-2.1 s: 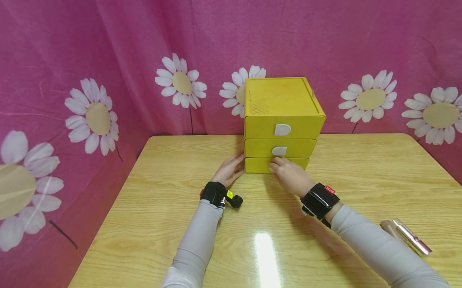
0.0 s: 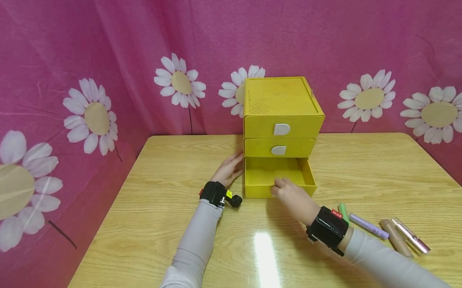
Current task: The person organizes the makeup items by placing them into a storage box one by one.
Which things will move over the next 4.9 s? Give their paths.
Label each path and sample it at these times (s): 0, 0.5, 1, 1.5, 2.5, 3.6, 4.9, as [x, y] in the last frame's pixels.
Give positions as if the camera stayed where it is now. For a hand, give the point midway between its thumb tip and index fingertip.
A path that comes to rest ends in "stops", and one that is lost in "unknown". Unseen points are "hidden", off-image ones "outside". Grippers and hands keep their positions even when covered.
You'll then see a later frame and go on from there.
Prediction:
yellow drawer with white pull tab: [274, 177] [278, 182] [280, 187] [281, 190] stops
right hand: [277, 192] [278, 202] [279, 209] [279, 213] [285, 201] [339, 207] [337, 210]

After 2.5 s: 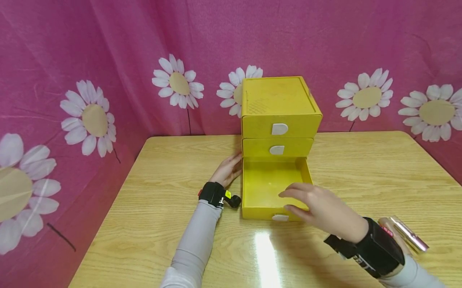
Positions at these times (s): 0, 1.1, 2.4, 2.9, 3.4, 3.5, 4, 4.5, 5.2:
green lip balm tube: hidden [344, 218] [340, 216] [328, 184] [286, 176] [279, 176] [259, 179] [252, 185] [249, 187]
right hand: [283, 201] [337, 206] [336, 209] [322, 181] [282, 175] [277, 175] [258, 178] [252, 183] [250, 185]

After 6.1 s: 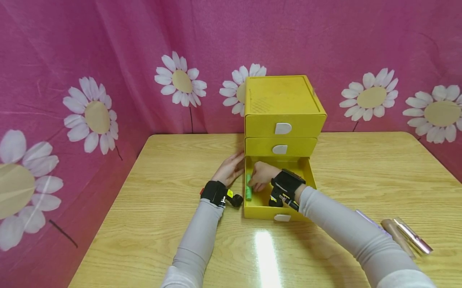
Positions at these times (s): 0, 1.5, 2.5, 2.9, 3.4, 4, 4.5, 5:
purple makeup tube: [369, 220] hidden [367, 220] [366, 220] [365, 220] [346, 194] [310, 179] [281, 179]
right hand: [252, 184] [315, 180] [361, 217] [361, 218] [360, 218] [337, 190] [305, 177] [278, 178]

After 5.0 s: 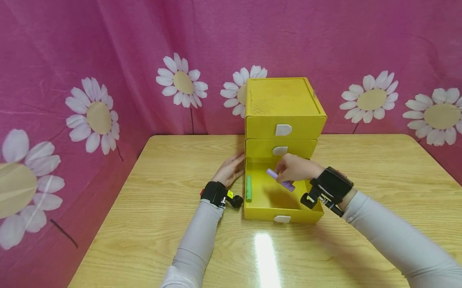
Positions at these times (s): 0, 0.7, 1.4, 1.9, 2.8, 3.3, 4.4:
purple makeup tube: [281, 180] [262, 187] [255, 190] stops
right hand: [278, 179] [263, 187] [256, 187] [255, 188] [257, 182] [265, 171] [344, 170]

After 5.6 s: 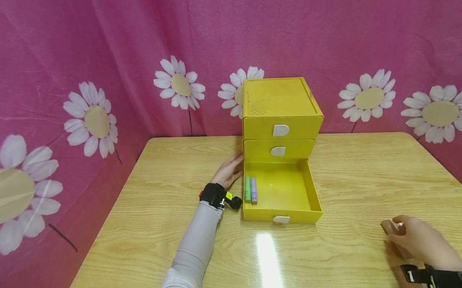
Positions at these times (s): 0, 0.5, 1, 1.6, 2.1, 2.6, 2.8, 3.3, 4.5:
tan makeup tube: [394, 237] hidden hidden [346, 188] [304, 176] [273, 180] [267, 184] [262, 187] [260, 188]

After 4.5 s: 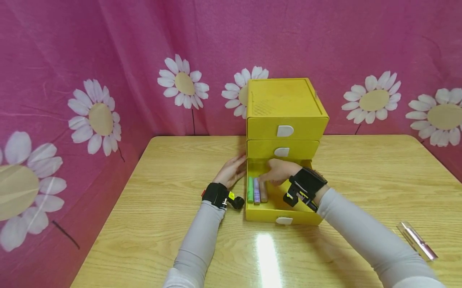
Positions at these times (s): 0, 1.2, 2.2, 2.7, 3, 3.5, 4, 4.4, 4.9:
shiny metallic lipstick: [417, 241] hidden [414, 239] [403, 227] [396, 220] [384, 208] [337, 177] [309, 173] [290, 181]
right hand: [263, 176] [335, 180] [400, 227] unknown

